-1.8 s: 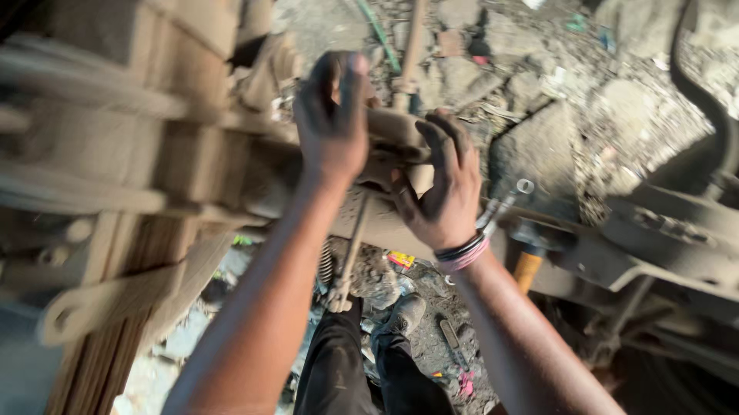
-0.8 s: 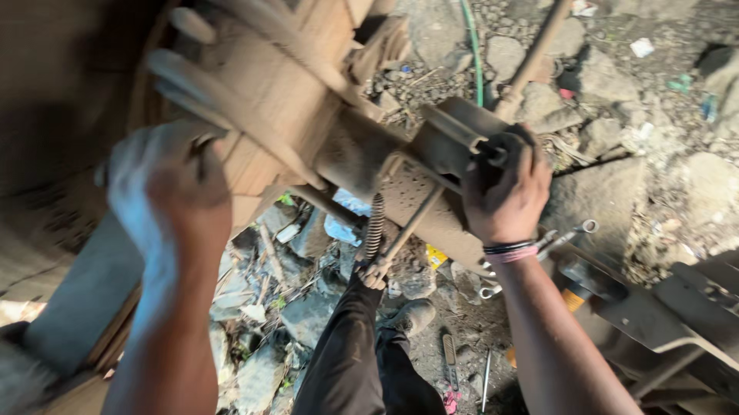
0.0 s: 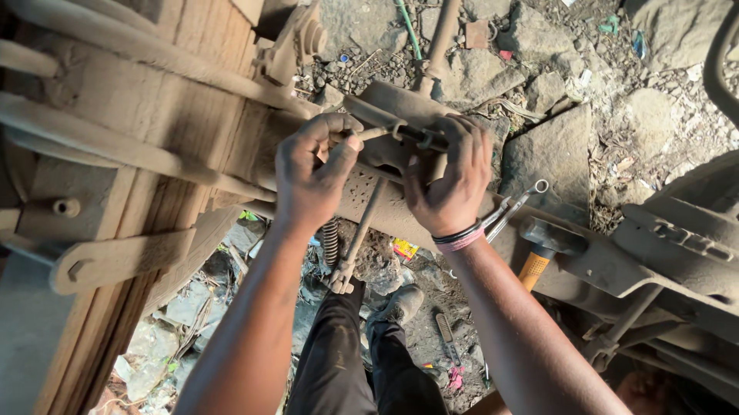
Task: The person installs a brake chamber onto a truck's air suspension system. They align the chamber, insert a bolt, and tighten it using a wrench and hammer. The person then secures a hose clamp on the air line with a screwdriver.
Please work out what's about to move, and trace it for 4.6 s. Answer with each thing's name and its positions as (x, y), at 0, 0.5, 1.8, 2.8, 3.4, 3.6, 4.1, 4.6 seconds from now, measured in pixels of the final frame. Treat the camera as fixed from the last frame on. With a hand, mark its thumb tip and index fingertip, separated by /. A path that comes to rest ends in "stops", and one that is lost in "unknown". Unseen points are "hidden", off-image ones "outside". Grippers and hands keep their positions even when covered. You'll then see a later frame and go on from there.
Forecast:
long dusty clamp bolt: (371, 134) (394, 124) (405, 129) (405, 130) (400, 132) stops
left hand: (356, 138)/(353, 127) (374, 115)/(379, 108) (384, 123)/(385, 110) (371, 119)/(376, 93) (387, 124)/(386, 102) (386, 130)/(385, 102) (384, 140)/(377, 106) (391, 137)/(379, 105)
right hand: (423, 159)/(442, 120) (432, 161)/(441, 124) (430, 154)/(438, 130) (438, 154)/(443, 130) (62, 239)/(26, 211) (61, 243)/(34, 200) (453, 156)/(460, 145) (425, 150)/(428, 139)

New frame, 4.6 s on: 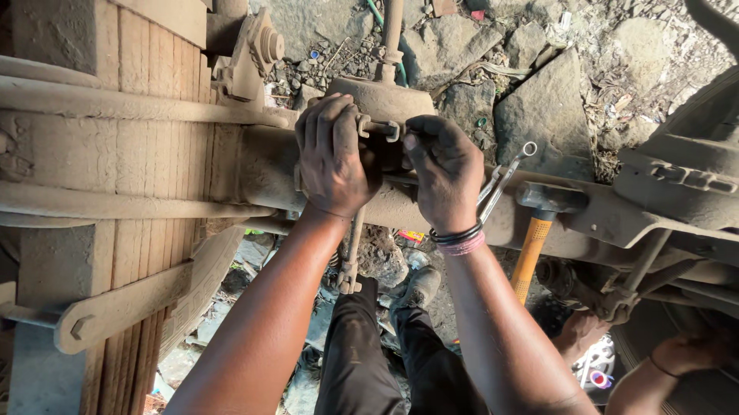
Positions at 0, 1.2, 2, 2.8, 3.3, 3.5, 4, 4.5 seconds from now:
right hand: (409, 139)/(410, 127) (406, 137)/(411, 128) (398, 137)/(401, 125) (397, 146)/(400, 125) (395, 145)/(399, 124) (395, 144)/(401, 121) (399, 138)/(401, 118) (400, 136)/(399, 123)

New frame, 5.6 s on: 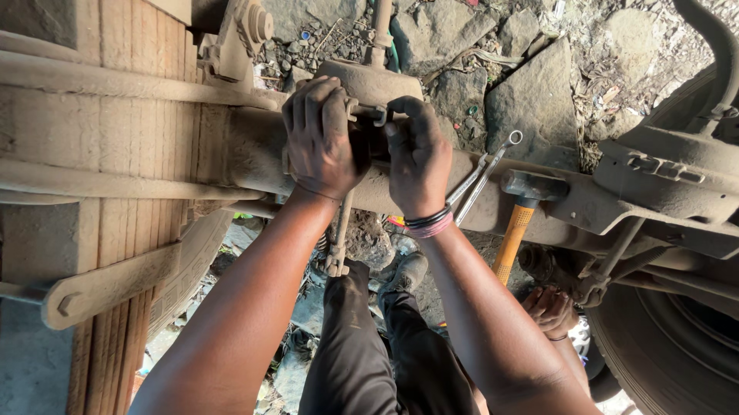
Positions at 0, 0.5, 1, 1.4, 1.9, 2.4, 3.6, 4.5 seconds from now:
long steel ring wrench: (479, 186) (479, 186) (481, 183) (522, 163) (531, 157) (433, 226) (423, 47) (418, 170)
left hand: (360, 116)/(340, 88) (357, 119)/(343, 88) (351, 122)/(341, 88) (352, 122)/(342, 84) (400, 128)/(339, 72) (383, 103)/(333, 68) (390, 109)/(331, 80) (387, 103)/(327, 77)
right hand: (392, 126)/(396, 109) (439, 168)/(448, 155) (452, 221)/(463, 224) (487, 226)/(486, 222) (458, 106)/(441, 134) (384, 166)/(395, 163) outside (403, 153)/(399, 152)

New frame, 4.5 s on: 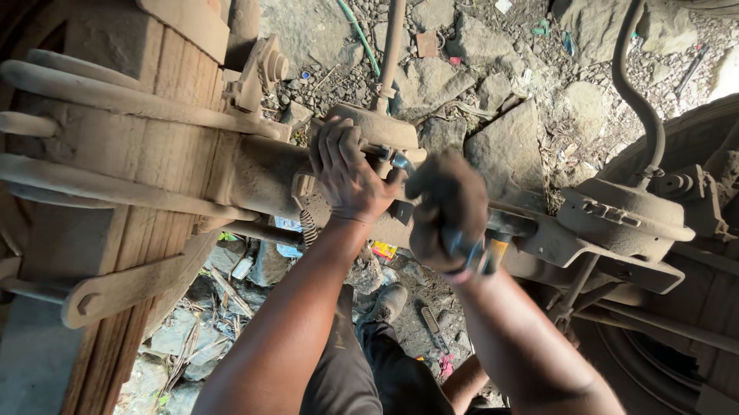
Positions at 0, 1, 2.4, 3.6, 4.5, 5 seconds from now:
long steel ring wrench: (439, 207) (422, 93) (430, 208) (450, 106) (428, 246) (421, 243)
right hand: (425, 193)/(420, 192) (427, 36)/(411, 46) (425, 242)/(405, 232) (483, 7)/(469, 33) (416, 267)/(401, 249) (416, 267)/(397, 243)

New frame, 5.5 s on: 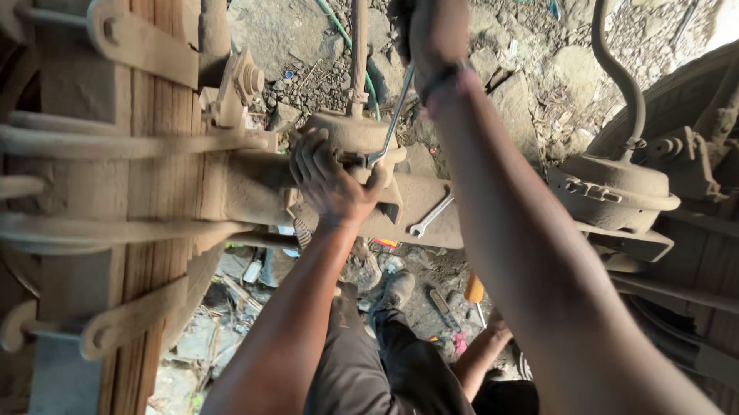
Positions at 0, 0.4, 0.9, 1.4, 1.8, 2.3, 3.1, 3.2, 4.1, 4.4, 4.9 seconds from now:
long steel ring wrench: (404, 89) (391, 100) (401, 98) (391, 254) (402, 229) (420, 168) (386, 111) (400, 104) (419, 185) (420, 199) (391, 83)
left hand: (377, 157)/(328, 137) (379, 159)/(332, 142) (381, 158)/(328, 142) (338, 150)/(327, 140) (356, 150)/(325, 143) (380, 161)/(328, 140) (379, 162)/(331, 142) (383, 166)/(327, 140) (382, 164)/(325, 135) (376, 159)/(324, 137) (374, 161)/(331, 143)
right hand: outside/(402, 16) (383, 45)/(378, 63) (396, 36)/(388, 54) (368, 233)/(368, 234) (374, 216)/(374, 212) (421, 128)/(415, 126) (389, 44)/(385, 71) (404, 28)/(398, 69) (414, 180)/(396, 175) (387, 191)/(387, 194) outside/(389, 26)

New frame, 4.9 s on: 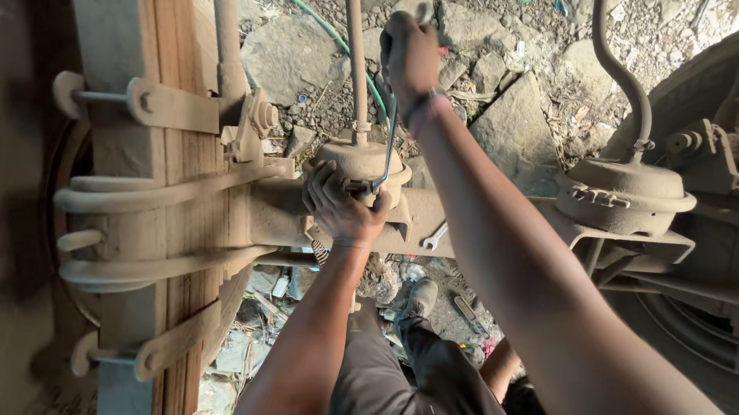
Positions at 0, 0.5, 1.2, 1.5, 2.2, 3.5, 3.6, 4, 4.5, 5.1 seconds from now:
long steel ring wrench: (395, 104) (398, 115) (432, 205) (391, 234) (418, 182) (399, 107) (411, 157) (430, 160) (423, 160) (396, 114)
right hand: (398, 24)/(389, 52) (387, 82)/(385, 95) (403, 188)/(402, 208) (365, 219)/(379, 217) (431, 123)/(414, 148) (375, 98)/(375, 120) (389, 142)/(387, 159) (407, 143)/(403, 158) (433, 99)/(425, 104) (388, 36)/(386, 52)

